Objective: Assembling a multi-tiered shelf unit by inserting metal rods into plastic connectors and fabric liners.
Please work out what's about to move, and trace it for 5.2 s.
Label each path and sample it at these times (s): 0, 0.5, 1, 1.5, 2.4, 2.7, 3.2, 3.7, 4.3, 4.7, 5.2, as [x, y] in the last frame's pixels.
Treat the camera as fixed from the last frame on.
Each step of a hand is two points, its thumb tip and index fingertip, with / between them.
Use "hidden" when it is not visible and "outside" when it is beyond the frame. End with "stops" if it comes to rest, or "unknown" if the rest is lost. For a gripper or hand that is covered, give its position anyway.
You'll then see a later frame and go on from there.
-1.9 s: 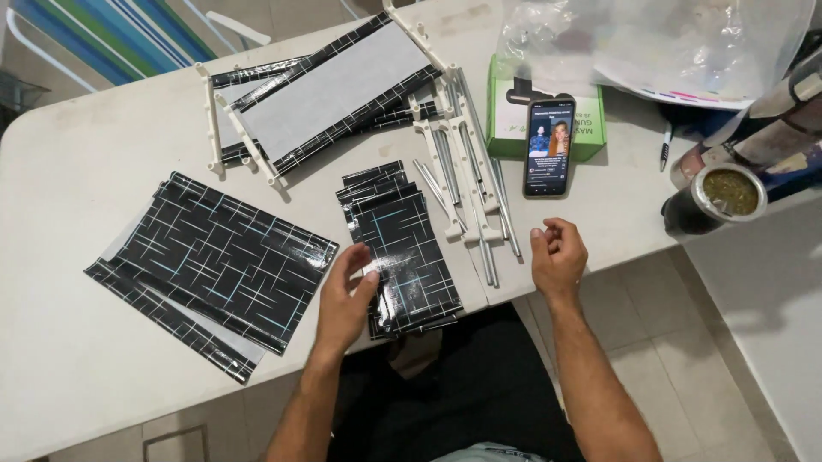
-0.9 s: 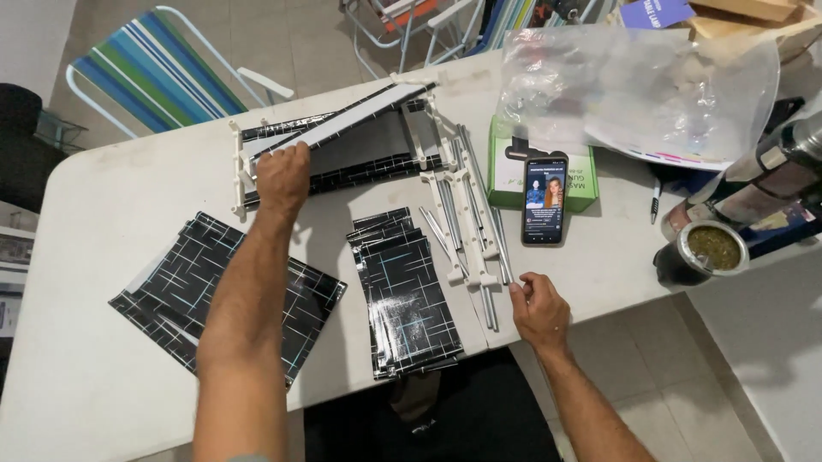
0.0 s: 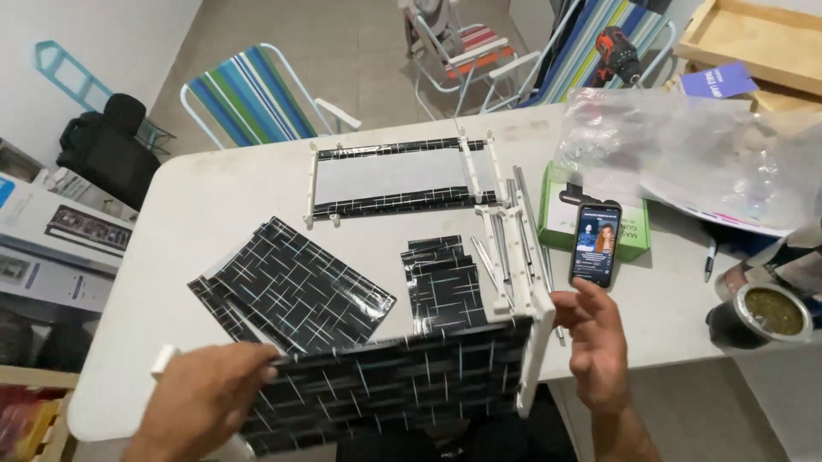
black patterned fabric liner: [385, 385] outside outside outside outside outside outside outside [391, 419] [395, 426] [418, 415]
white plastic connector bar: [534, 349] [488, 443] [473, 432] [478, 439] [373, 439] [482, 431] outside outside [523, 264] [520, 251] [516, 255]
white plastic connector bar: [167, 363] outside outside outside outside outside outside outside outside outside outside
left hand: [268, 363]/[274, 356] [402, 432]/[390, 417] [447, 423]/[436, 425] [453, 439]/[448, 429] [418, 354]/[397, 382] [458, 425]/[437, 439] [451, 453]/[438, 434] [459, 444]/[438, 437] [400, 376]/[371, 391] [404, 385]/[373, 398] [422, 388]/[395, 396]
right hand: [575, 353]/[573, 286] [469, 413]/[452, 395] [426, 443]/[444, 409] [428, 455]/[469, 423] outside outside [470, 457]/[442, 429] [466, 442]/[484, 426] [568, 305]/[570, 303] [526, 284]/[534, 266] [471, 395]/[462, 342]

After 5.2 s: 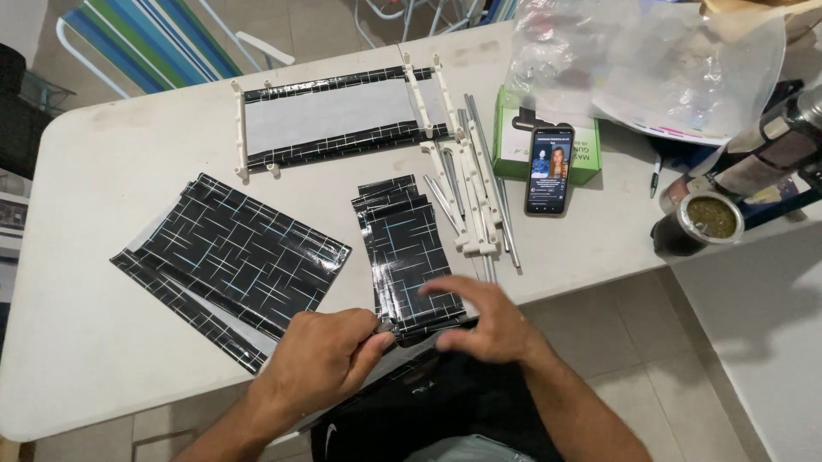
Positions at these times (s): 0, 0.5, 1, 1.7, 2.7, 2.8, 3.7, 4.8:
black patterned fabric liner: [379, 366] [365, 360] [423, 385] [500, 380] [509, 377] stops
white plastic connector bar: [262, 447] [259, 441] [257, 433] [285, 424] [285, 414] [285, 414] [278, 418] [275, 419]
left hand: [387, 336]/[361, 348] [338, 384]/[348, 363] [255, 419]/[283, 379] [316, 436]/[358, 410] [317, 418]/[354, 398] stops
right hand: [438, 336]/[425, 285] [448, 343]/[461, 351] [572, 330]/[527, 329] [624, 333]/[601, 324] [638, 337]/[606, 328] stops

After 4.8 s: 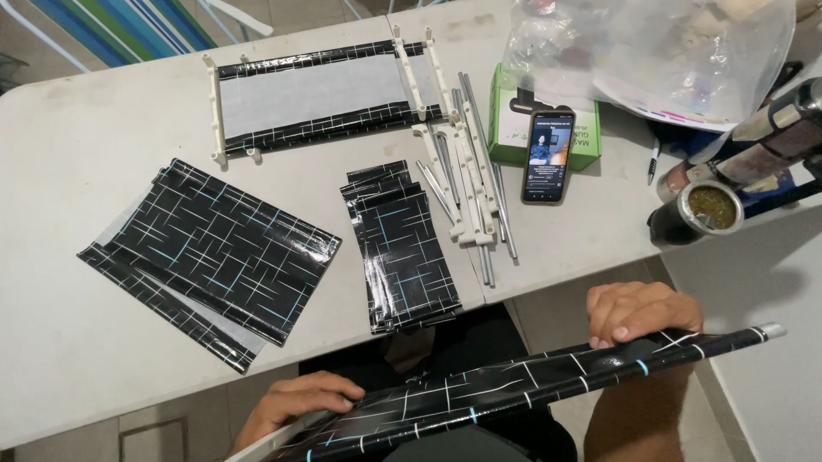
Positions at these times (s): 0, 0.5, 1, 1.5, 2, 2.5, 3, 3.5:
left hand: [306, 431]/[352, 406] [307, 429]/[351, 408] [303, 434]/[352, 407] [305, 434]/[352, 407] [303, 438]/[352, 409] [302, 440]/[351, 411] [300, 443]/[350, 410] [288, 443]/[350, 407]
right hand: [655, 349]/[615, 339] [650, 352]/[617, 342] [650, 353]/[618, 342] [659, 350]/[618, 343] [647, 350]/[617, 345] [647, 351]/[616, 346] [645, 354]/[619, 349] [661, 358]/[625, 354]

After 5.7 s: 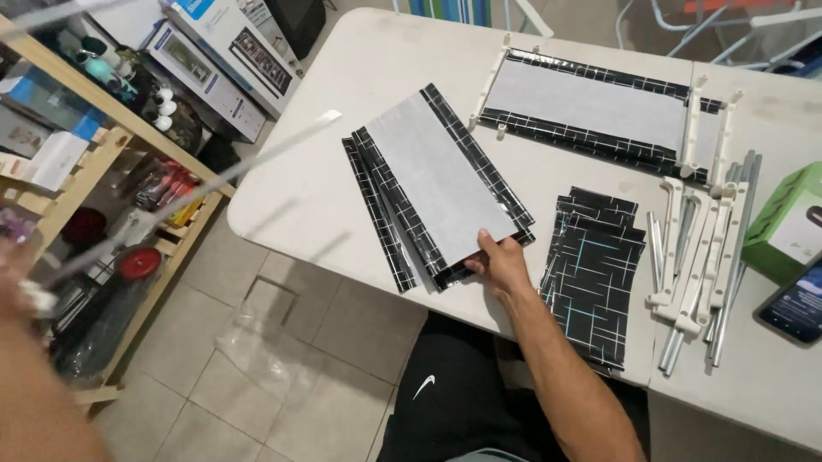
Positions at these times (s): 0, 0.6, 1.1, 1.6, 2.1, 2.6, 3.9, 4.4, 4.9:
white plastic connector bar: hidden [514, 191] [534, 195] [472, 186] [448, 192] [459, 234] [505, 367] [546, 382] [462, 321]
long metal rod: hidden outside outside outside outside [762, 239] outside stops
long metal rod: hidden [610, 79] [614, 79] [547, 90] [479, 55] [611, 122] outside outside outside
right hand: [488, 236]/[493, 244] [721, 277]/[671, 264] [761, 270]/[683, 283] [799, 236]/[719, 247] outside [721, 285]/[744, 272] [807, 347]/[718, 353] outside/[781, 353] outside

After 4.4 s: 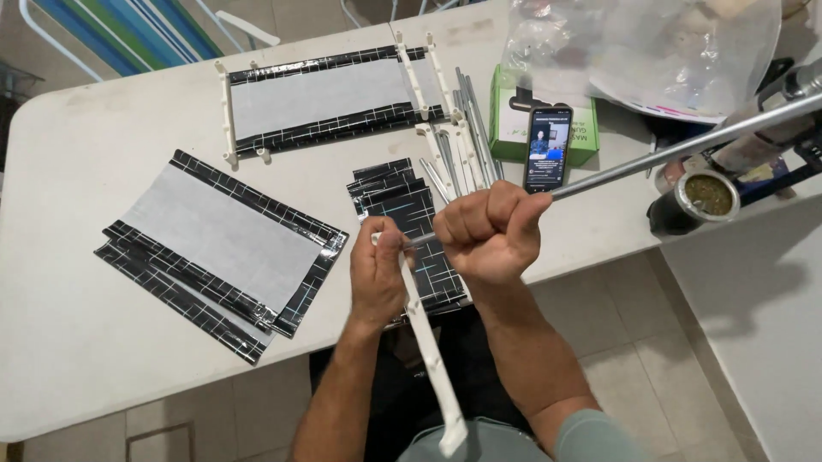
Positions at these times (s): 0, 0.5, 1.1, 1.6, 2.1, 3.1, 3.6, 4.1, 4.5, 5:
white plastic connector bar: [424, 340] [334, 339] [421, 354] [464, 177] stops
long metal rod: [616, 173] [707, 166] [482, 138] [495, 154] stops
black fabric shelf tier with rods: [319, 101] [319, 101] [319, 101] [319, 101] [319, 101] [323, 89] [286, 10] [381, 314] [384, 389] [316, 423]
white plastic connector bar: [411, 78] [411, 78] [411, 78] [411, 78] [411, 78] [420, 67] outside [495, 212] [459, 325] [442, 351]
left hand: [391, 227]/[403, 236] [265, 285]/[272, 285] [432, 351]/[431, 325] [459, 261]/[446, 230] [378, 305]/[378, 285] [317, 133]/[318, 129] [263, 28]/[270, 37] [257, 344]/[259, 311] [400, 361]/[383, 345] [427, 356]/[417, 356]
right hand: [546, 191]/[504, 226] [741, 160]/[679, 180] [496, 202]/[500, 175] [481, 238]/[490, 205] [514, 193]/[524, 179] [568, 231]/[571, 229] [567, 229]/[570, 229] [569, 249]/[545, 202] [432, 347]/[421, 313] [405, 390]/[429, 351]

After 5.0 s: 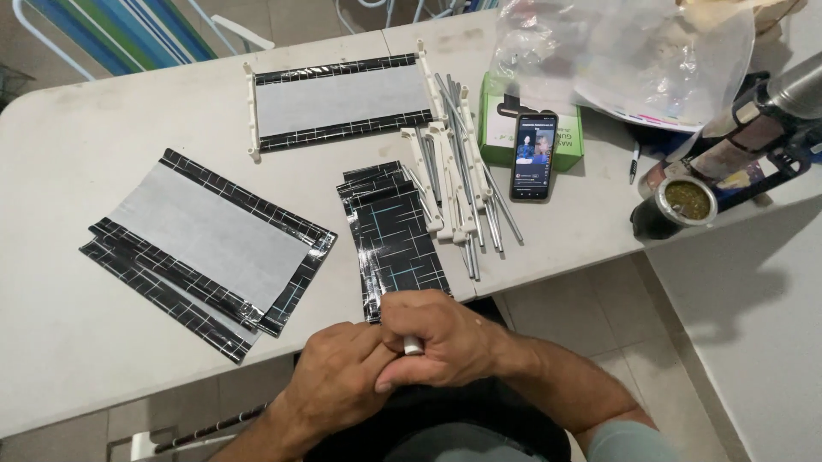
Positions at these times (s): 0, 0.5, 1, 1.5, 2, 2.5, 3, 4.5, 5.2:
black fabric shelf tier with rods: [283, 417] [270, 419] [358, 391] [329, 422] [372, 409] [388, 435] [389, 438] [365, 453] [349, 351]
white plastic connector bar: [412, 346] [423, 361] [395, 333] [378, 363] [395, 351] [442, 403] [437, 398] [435, 397] [480, 173]
left hand: [403, 355]/[394, 355] [404, 371]/[393, 369] [359, 342]/[343, 346] [355, 311]/[367, 316] [375, 385]/[371, 366] [412, 392]/[412, 381] [409, 389]/[396, 387] [415, 396]/[406, 388] [318, 362]/[305, 376]
right hand: [378, 387]/[404, 350] [376, 402]/[418, 363] [410, 378]/[388, 285] [392, 442]/[375, 448] [404, 364]/[376, 323] [412, 411]/[399, 385] [401, 406]/[414, 381] [398, 425]/[400, 389] [536, 172]/[544, 178]

